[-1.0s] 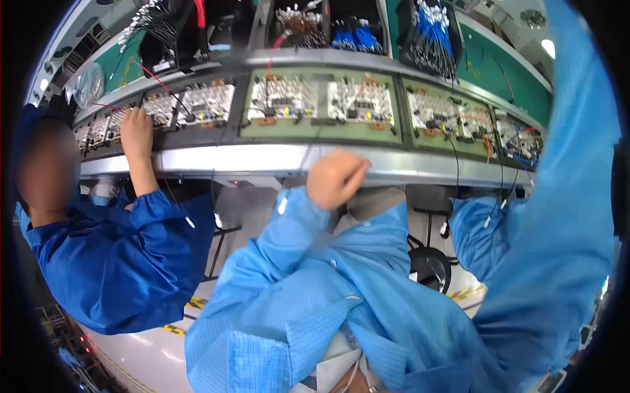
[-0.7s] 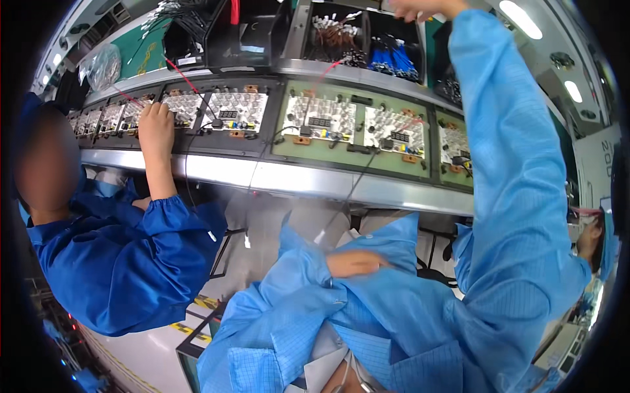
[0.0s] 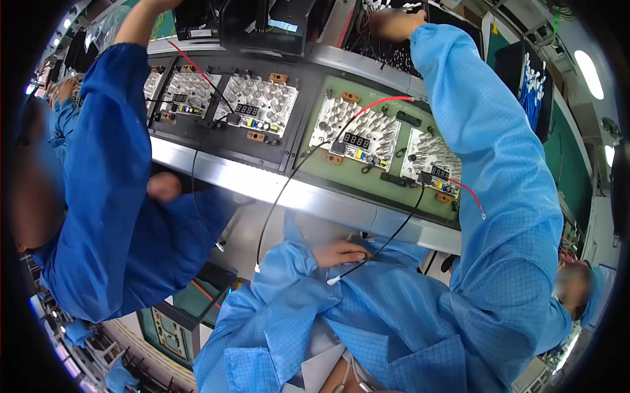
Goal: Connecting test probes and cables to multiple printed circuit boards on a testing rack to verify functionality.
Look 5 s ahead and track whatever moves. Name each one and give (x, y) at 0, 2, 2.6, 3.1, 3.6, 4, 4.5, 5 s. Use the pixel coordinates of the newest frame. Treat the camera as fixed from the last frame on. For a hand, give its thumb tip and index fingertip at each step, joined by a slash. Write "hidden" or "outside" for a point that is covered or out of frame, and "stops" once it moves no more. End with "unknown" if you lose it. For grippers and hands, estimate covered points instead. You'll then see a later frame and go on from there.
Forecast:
brown wire with white connector: hidden (461, 363) (484, 365) (492, 281) (490, 266) (483, 262) (489, 260) (482, 268)
brown wire with white connector: hidden (460, 366) outside (324, 347) (343, 327) (355, 283) (367, 245) (373, 252)
left hand: (362, 259)/(369, 258) (434, 366)/(444, 359) outside (371, 290)/(381, 292) (360, 291)/(365, 296) (379, 244)/(388, 240) (375, 232)/(383, 227) (381, 240)/(382, 234)
right hand: (382, 35)/(391, 32) (447, 363)/(445, 360) (463, 344)/(463, 336) (469, 268)/(465, 263) (468, 259)/(463, 258) (464, 257)/(460, 255) (464, 256)/(470, 247) (421, 358)/(419, 358)

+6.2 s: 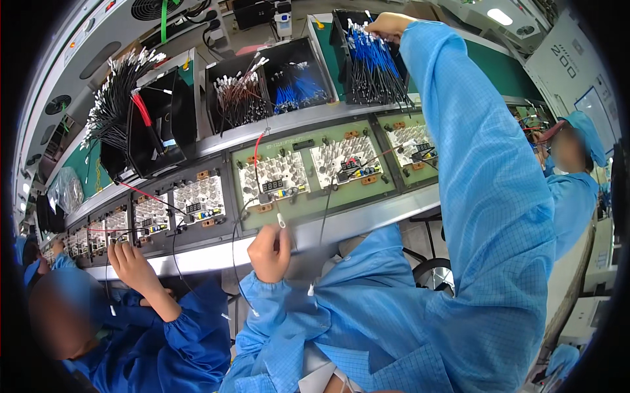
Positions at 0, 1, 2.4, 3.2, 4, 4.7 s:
blue wire with white connector: hidden (507, 275) (524, 235) (477, 196) (461, 157) (463, 155)
blue wire with white connector: hidden (499, 271) (429, 187) (397, 279) (380, 261) (410, 225)
left hand: (281, 228)/(282, 226) (473, 278)/(480, 268) (442, 179)/(448, 178) (414, 248)/(419, 248) (406, 247)/(416, 242) (423, 241)/(427, 238)
right hand: (364, 33)/(378, 40) (480, 275)/(483, 274) (496, 221)/(495, 217) (454, 178)/(452, 174) (444, 153)/(440, 149) (443, 152)/(443, 147)

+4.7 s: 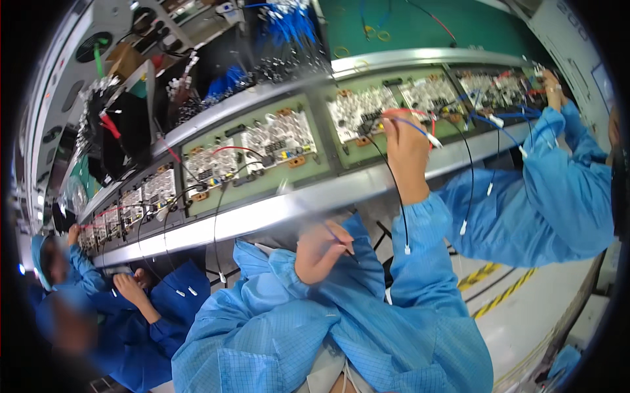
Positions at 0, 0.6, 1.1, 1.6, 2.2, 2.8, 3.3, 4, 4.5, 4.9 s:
blue wire with white connector: (411, 124) (415, 157) stops
blue wire with white connector: (321, 222) (355, 198) hidden hidden hidden hidden hidden hidden hidden hidden
branched blue and black wire: hidden hidden hidden hidden hidden (137, 87) (185, 149) (374, 309) (531, 302) (430, 118)
left hand: (340, 243)/(345, 240) (358, 255)/(370, 251) (335, 292)/(356, 273) (297, 281)/(313, 272) (295, 266)/(307, 256) (293, 264)/(306, 256) (298, 272)/(322, 251) (333, 280)/(344, 276) (350, 224)/(361, 194) (385, 224)/(397, 224)
right hand: (387, 122)/(387, 115) (423, 257)/(420, 254) (424, 339)/(429, 313) (229, 22)/(258, 20) (221, 84)/(215, 80) (153, 59)/(157, 53) unknown

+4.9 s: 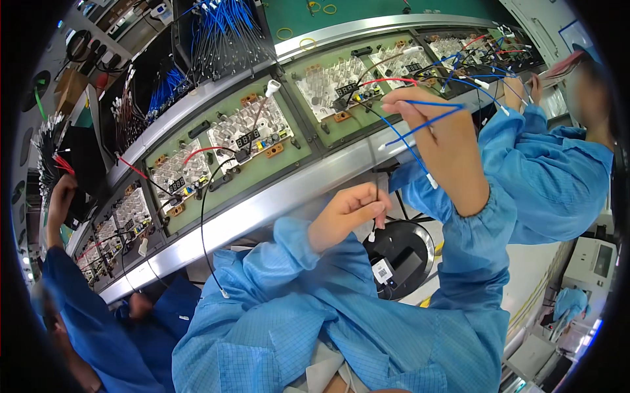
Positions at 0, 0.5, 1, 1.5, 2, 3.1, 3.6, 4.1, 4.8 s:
branched blue and black wire: (433, 108) (402, 88) (400, 83) (406, 83) (396, 80) (297, 181) stops
left hand: (379, 209)/(389, 205) (361, 218)/(371, 220) (359, 216)/(370, 219) (359, 213)/(369, 214) (360, 213)/(370, 214) (252, 279)/(257, 279) (143, 330)/(129, 324) (201, 311)/(202, 299) (182, 294)/(188, 288)
right hand: (405, 106)/(396, 102) (375, 89)/(369, 92) (373, 87)/(367, 90) (373, 86)/(366, 89) (368, 83)/(363, 87) (506, 217)/(512, 214) unknown

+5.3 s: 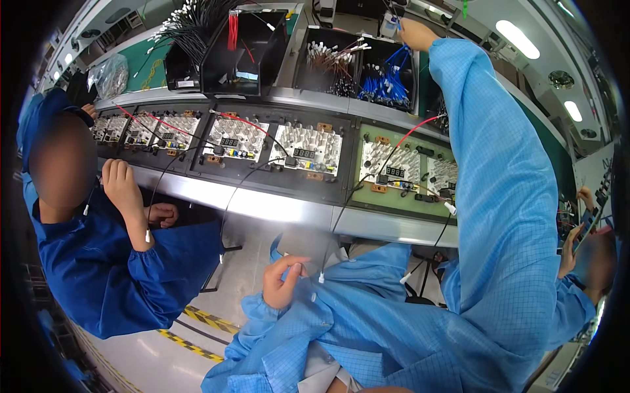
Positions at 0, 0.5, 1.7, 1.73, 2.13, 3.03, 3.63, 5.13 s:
branched blue and black wire: (399, 51) (387, 50) (452, 298) (463, 304) (499, 315) (517, 174) (445, 161) (435, 157)
branched blue and black wire: (402, 54) (391, 53) (457, 299) (468, 304) (493, 330) (477, 312) (443, 336) (520, 311)
left hand: (297, 264)/(306, 261) (301, 272)/(279, 240) (508, 250)/(554, 232) (490, 257)/(529, 248) (463, 291)/(469, 286) (476, 161)/(475, 154) (427, 165)/(425, 161) (436, 145)/(436, 145)
right hand: (398, 35)/(401, 35) (400, 46)/(405, 45) (506, 226)/(497, 218) (503, 245)/(494, 235) (486, 322)/(488, 300) (461, 315)/(458, 307) (426, 340)/(416, 333) (524, 315)/(519, 304)

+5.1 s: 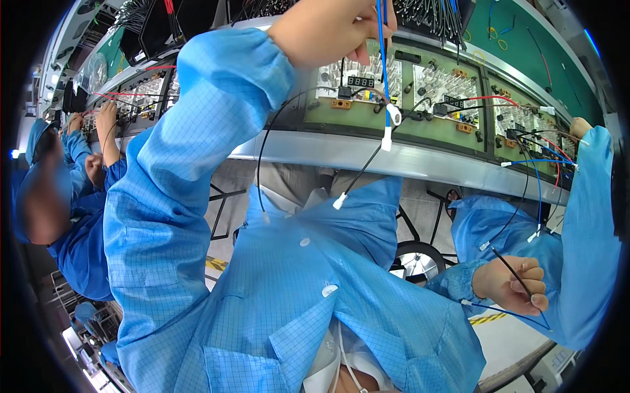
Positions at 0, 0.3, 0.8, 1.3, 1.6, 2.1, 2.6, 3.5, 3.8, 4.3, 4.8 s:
branched blue and black wire: (382, 44) (382, 52) (373, 62) (377, 67) (374, 71) (372, 74) (368, 72) (370, 96) (383, 82) stops
branched blue and black wire: (532, 307) (535, 307) (532, 305) (534, 300) (529, 296) (528, 293) (526, 290) (519, 175) (519, 143) (505, 117) (505, 115)
left hand: (384, 29)/(386, 29) (374, 46)/(376, 43) (362, 61)/(370, 56) (366, 69)/(363, 61) (364, 71)/(358, 63) (360, 73)/(355, 65) (356, 72)/(351, 63) (350, 87)/(355, 75) (320, 91)/(335, 68) (198, 116)/(205, 99) (202, 104)/(210, 98)
right hand: (536, 315)/(533, 297) (534, 313)/(531, 293) (530, 310)/(523, 291) (528, 305)/(520, 282) (522, 299)/(513, 274) (517, 295)/(509, 269) (517, 294)/(506, 267) (522, 163)/(505, 144) (504, 124)/(494, 123) (490, 111)/(482, 111) (489, 110)/(482, 113)

